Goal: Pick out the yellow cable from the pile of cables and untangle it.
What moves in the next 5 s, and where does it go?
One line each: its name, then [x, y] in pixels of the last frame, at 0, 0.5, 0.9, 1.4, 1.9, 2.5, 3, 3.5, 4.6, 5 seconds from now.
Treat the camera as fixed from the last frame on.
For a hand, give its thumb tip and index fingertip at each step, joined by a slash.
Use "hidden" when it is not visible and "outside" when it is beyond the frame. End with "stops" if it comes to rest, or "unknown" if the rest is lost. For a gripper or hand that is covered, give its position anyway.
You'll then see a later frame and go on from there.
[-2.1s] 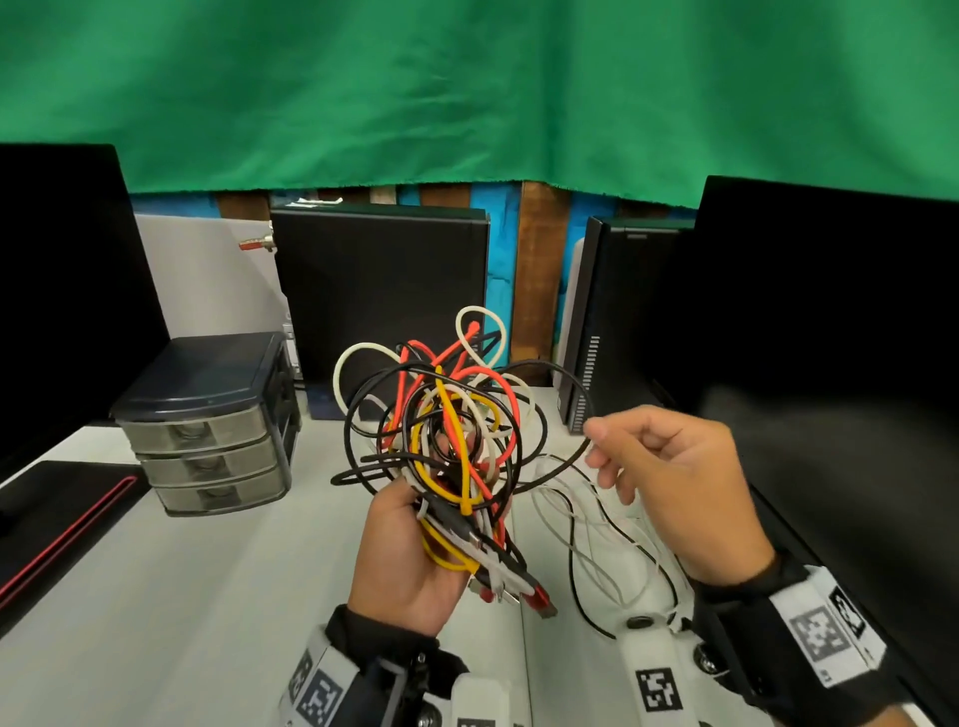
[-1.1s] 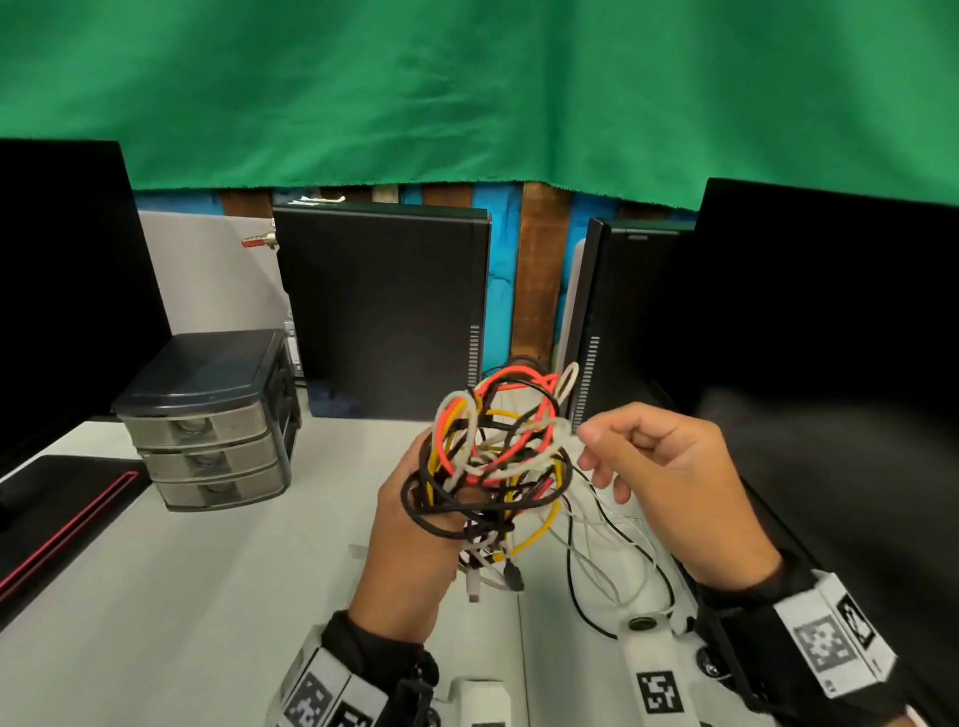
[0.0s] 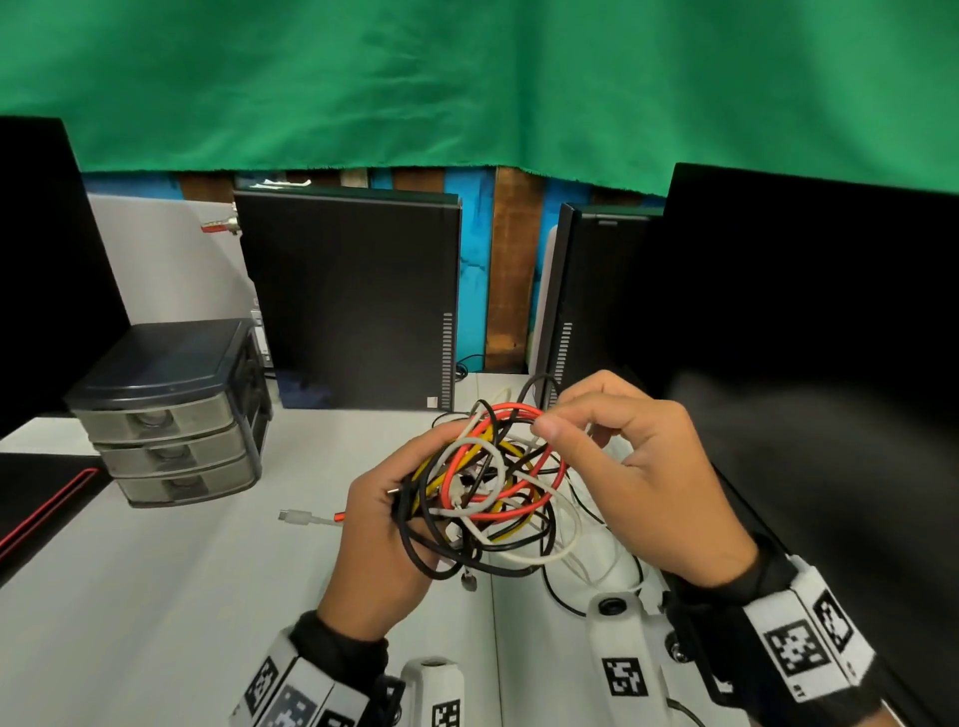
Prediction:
tangled bundle of multicolored cables: [484, 489] [497, 519] [491, 508] [495, 491] [461, 466] [481, 486] [486, 509] [420, 482] [386, 472] [390, 479]
left hand: [466, 474]/[479, 418] [496, 492]/[496, 450] [488, 515]/[488, 447] [481, 489]/[472, 428] [442, 449]/[465, 426] [463, 477]/[480, 466] [480, 484]/[486, 482] [409, 530]/[445, 491] [327, 459]/[383, 416] unknown
right hand: [538, 426]/[532, 443] [564, 428]/[530, 425] [541, 432]/[531, 412] [583, 384]/[571, 396] [610, 368]/[551, 413] [527, 436]/[507, 460] [508, 478]/[492, 479] [525, 464]/[509, 439] [565, 403]/[562, 405] [505, 458]/[494, 432]

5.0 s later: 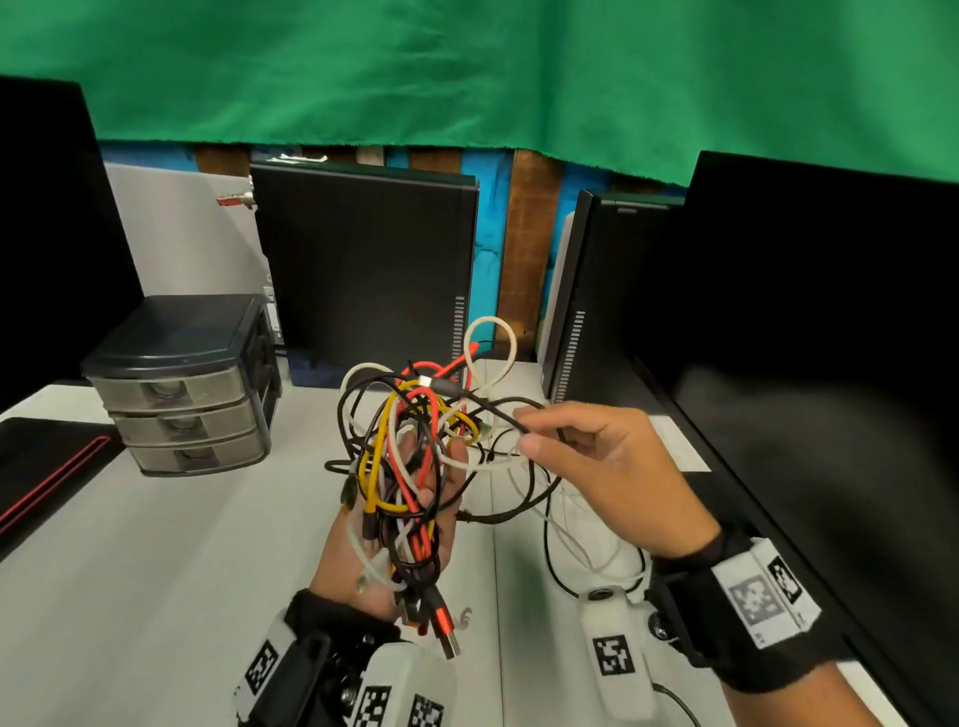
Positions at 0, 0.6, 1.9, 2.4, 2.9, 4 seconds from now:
tangled bundle of multicolored cables: [408, 457] [418, 466] [342, 451] [352, 457] [395, 471] [376, 468]
right hand: [522, 442]/[512, 416] [515, 435]/[495, 441] [530, 420]/[543, 456] [426, 539]/[421, 521] [453, 489]/[447, 513] [599, 395]/[582, 378]

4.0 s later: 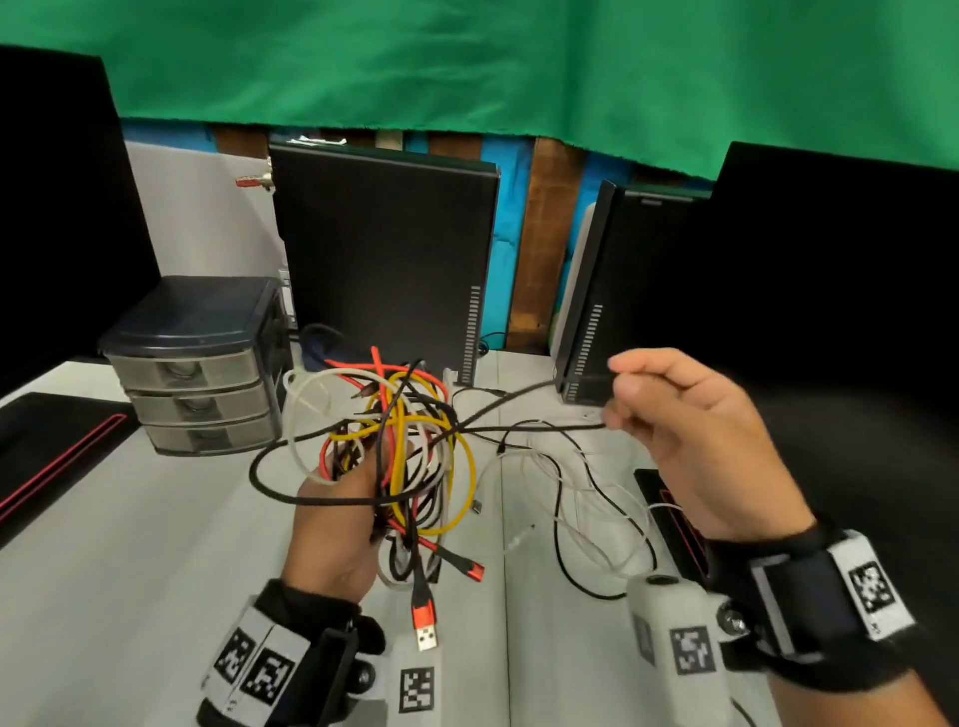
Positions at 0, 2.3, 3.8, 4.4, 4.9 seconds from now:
tangled bundle of multicolored cables: [393, 454] [465, 505] [473, 500] [473, 505] [496, 509]
left hand: [396, 436]/[406, 427] [449, 446]/[488, 458] [446, 441]/[483, 461] [468, 446]/[496, 473] [499, 467]/[516, 482]
right hand: [625, 388]/[606, 370] [515, 456]/[494, 457] [537, 437]/[541, 427] [551, 423]/[559, 402] [561, 412]/[552, 413]

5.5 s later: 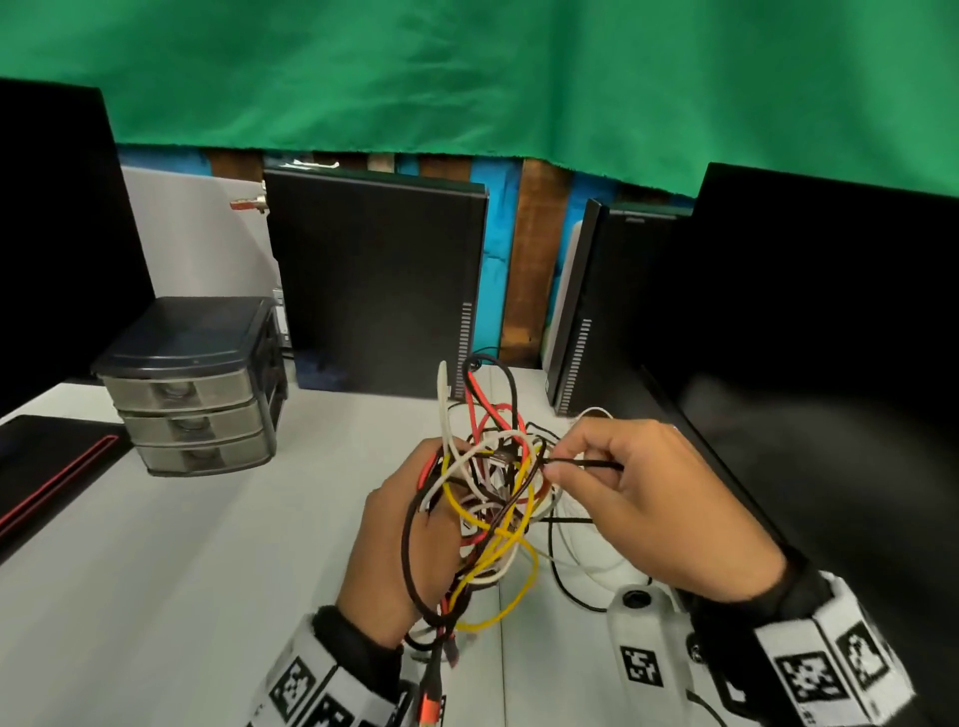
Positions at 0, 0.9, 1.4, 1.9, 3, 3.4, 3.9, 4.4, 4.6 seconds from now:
tangled bundle of multicolored cables: [482, 502] [461, 505] [340, 464] [415, 490] [389, 463] [417, 480] [424, 467] [432, 459] [376, 457]
left hand: [486, 471]/[494, 464] [450, 465]/[457, 464] [331, 454]/[343, 447] [397, 448]/[418, 471] [385, 464]/[439, 466] [434, 470]/[446, 473] [412, 443]/[436, 433] [443, 469]/[412, 426] [405, 474]/[372, 430]
right hand: [541, 464]/[551, 475] [514, 452]/[522, 466] [751, 375]/[743, 380] [507, 445]/[497, 450] [511, 468]/[489, 455] [483, 486]/[464, 476] [503, 477]/[491, 462] [504, 462]/[496, 468] [654, 378]/[652, 382]

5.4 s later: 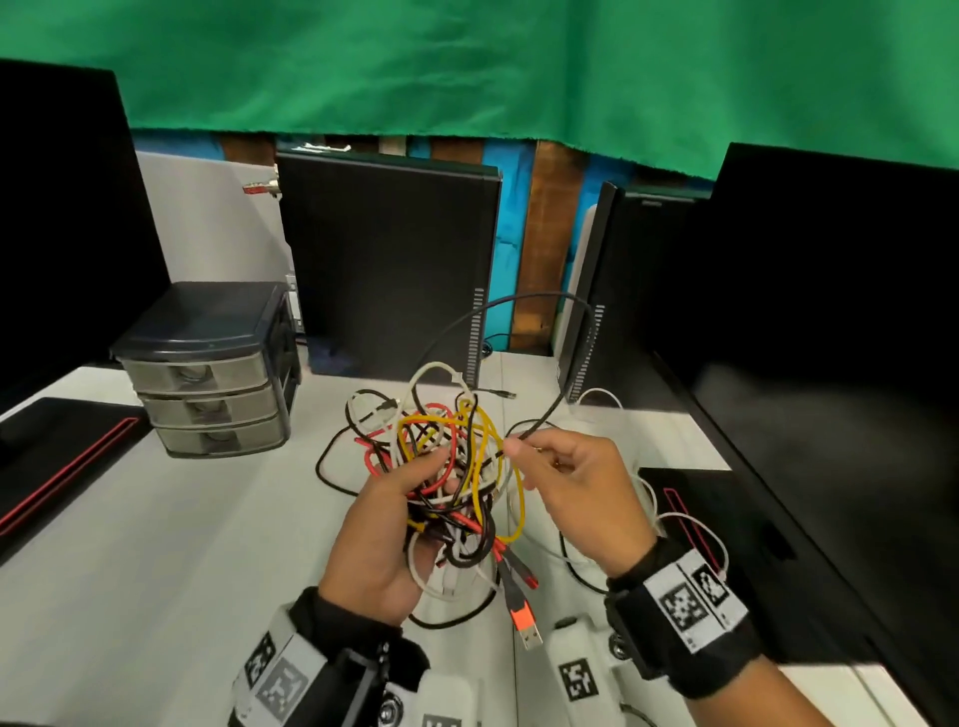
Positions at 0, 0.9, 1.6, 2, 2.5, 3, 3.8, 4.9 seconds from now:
tangled bundle of multicolored cables: [444, 472] [420, 492] [450, 488] [446, 497] [324, 476] [393, 469] [381, 453] [427, 499]
left hand: [451, 452]/[475, 449] [423, 475]/[450, 470] [466, 484]/[484, 477] [459, 490]/[455, 478] [326, 453]/[347, 431] [395, 448]/[418, 425] [375, 428]/[384, 424] [404, 439]/[435, 436]
right hand: [506, 439]/[506, 461] [492, 455]/[516, 505] [493, 470]/[488, 476] [511, 473]/[505, 482] [743, 369]/[747, 384] [488, 450]/[480, 443] [440, 533]/[439, 539] [525, 429]/[518, 441]

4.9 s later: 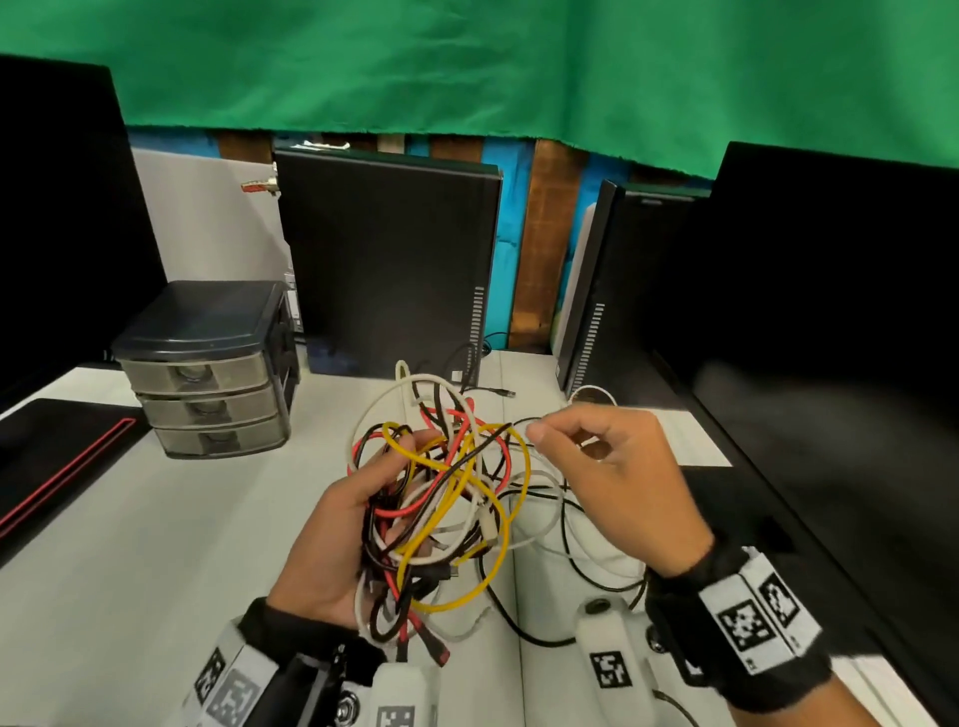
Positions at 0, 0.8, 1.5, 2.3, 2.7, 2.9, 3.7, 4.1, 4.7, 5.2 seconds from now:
tangled bundle of multicolored cables: [435, 498] [433, 486] [434, 499] [484, 487] [462, 491] [419, 475] [338, 457] [450, 456] [407, 450] [354, 438]
left hand: [411, 437]/[441, 434] [390, 451]/[425, 466] [366, 452]/[487, 418] [502, 485]/[489, 438] [469, 472]/[456, 445] [416, 443]/[424, 435] [343, 423]/[321, 415] [489, 451]/[444, 417] [432, 430]/[390, 402] [386, 413]/[334, 387]
right hand: [531, 427]/[525, 439] [510, 450]/[508, 475] [486, 468]/[471, 465] [521, 456]/[513, 468] [497, 458]/[494, 469] [519, 458]/[511, 456] [610, 408]/[595, 440] [505, 459]/[504, 441] [568, 401]/[575, 356] [564, 403]/[564, 404]

